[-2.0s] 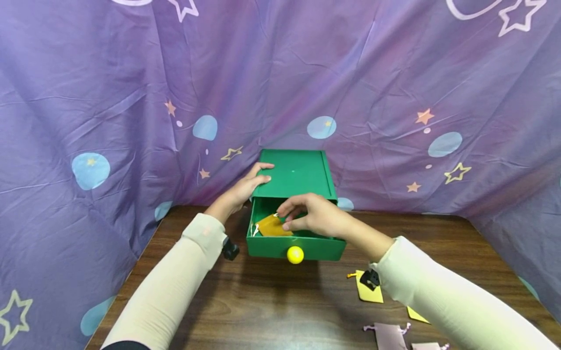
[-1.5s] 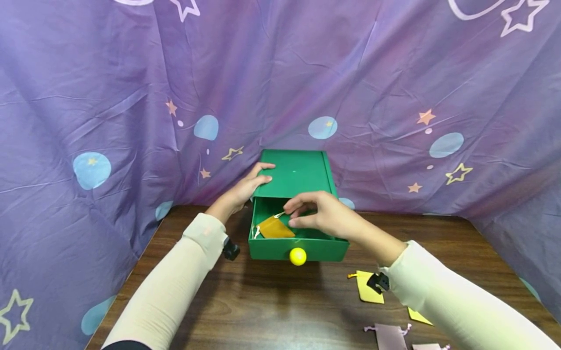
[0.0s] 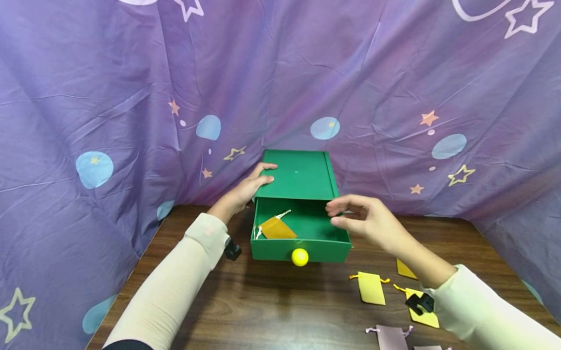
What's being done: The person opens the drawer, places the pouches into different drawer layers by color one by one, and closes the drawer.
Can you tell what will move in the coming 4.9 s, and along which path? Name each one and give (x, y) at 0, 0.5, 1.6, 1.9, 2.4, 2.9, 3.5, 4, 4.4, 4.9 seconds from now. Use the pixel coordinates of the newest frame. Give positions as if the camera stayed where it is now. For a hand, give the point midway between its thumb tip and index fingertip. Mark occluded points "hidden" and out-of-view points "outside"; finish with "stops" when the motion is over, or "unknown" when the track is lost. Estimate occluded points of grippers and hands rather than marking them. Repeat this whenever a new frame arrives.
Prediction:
right hand: (337, 213) (348, 214) (366, 222) (372, 223) (380, 226) (385, 228) (392, 233) (398, 238) (405, 241) (412, 245)

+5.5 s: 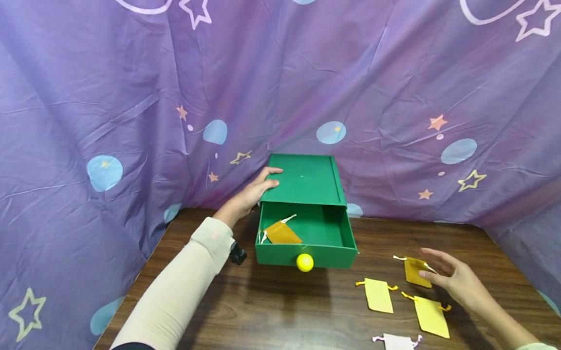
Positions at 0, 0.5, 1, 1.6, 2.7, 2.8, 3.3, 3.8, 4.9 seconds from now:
mustard drawstring pouch: (417, 272) (417, 272) (416, 272) (416, 271) (414, 271) (414, 271) (413, 270) (413, 270) (411, 263)
right hand: (424, 258) (422, 261) (418, 270) (418, 270) (418, 270) (419, 269) (419, 269) (419, 268) (417, 261)

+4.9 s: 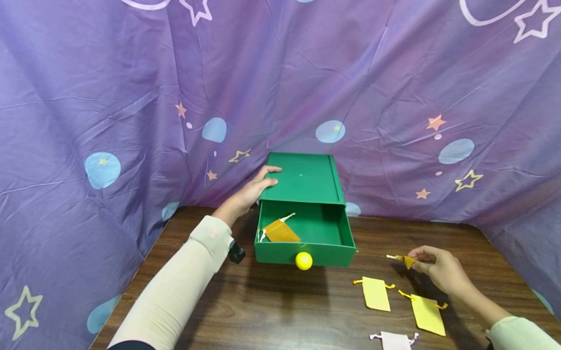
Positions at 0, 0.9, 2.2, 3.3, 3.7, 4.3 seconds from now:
mustard drawstring pouch: (408, 262) (406, 256) (399, 247) (387, 237) (384, 234) (375, 229)
right hand: (414, 260) (412, 254) (405, 244) (391, 237) (388, 234) (379, 228)

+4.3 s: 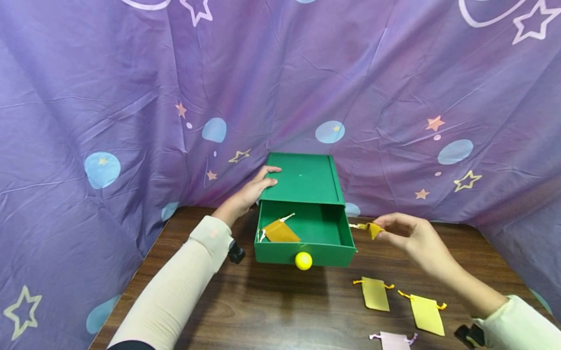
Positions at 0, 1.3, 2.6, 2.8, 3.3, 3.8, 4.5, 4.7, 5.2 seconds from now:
mustard drawstring pouch: (374, 229) (343, 223) (310, 223) (303, 226) stops
right hand: (379, 228) (351, 224) (319, 222) (312, 225) (308, 226) (307, 228) (306, 225) stops

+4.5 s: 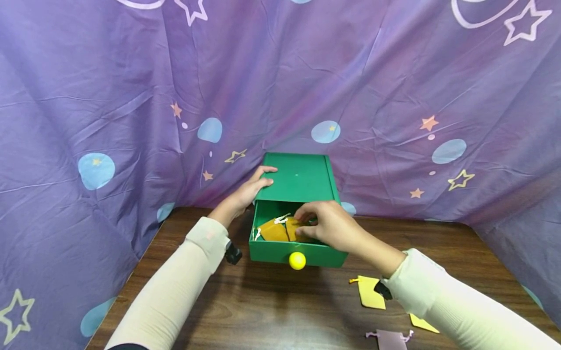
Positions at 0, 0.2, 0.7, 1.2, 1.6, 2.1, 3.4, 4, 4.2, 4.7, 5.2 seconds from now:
green drawer with yellow knob: (298, 243) (298, 243) (298, 243) (298, 243) (298, 243) (298, 243) (298, 241) (297, 238) (297, 237) (297, 233) (297, 232)
right hand: (303, 225) (303, 224) (305, 221) (313, 235) (312, 265) (311, 272) (297, 259) (297, 256) (297, 255) (297, 250) (297, 247)

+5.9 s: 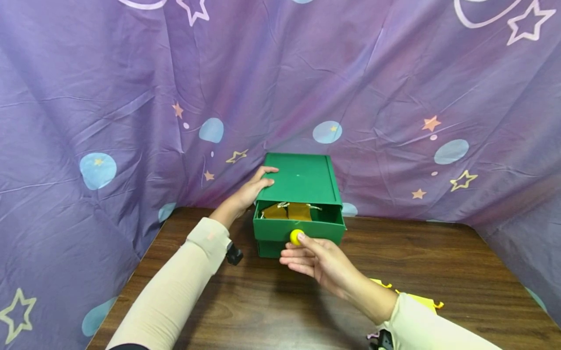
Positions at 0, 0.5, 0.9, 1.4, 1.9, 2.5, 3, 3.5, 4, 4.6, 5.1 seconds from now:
green drawer with yellow knob: (299, 226) (298, 221) (298, 215) stops
green drawer with yellow knob: (298, 247) (298, 247) (298, 247) (298, 247) (298, 247) (298, 247) (296, 232) (297, 232) (296, 234) (296, 237) (296, 239)
right hand: (299, 239) (300, 231) (300, 222) (301, 219) (307, 226) (306, 234) (298, 239) (298, 236) (299, 238) (300, 241) (299, 243)

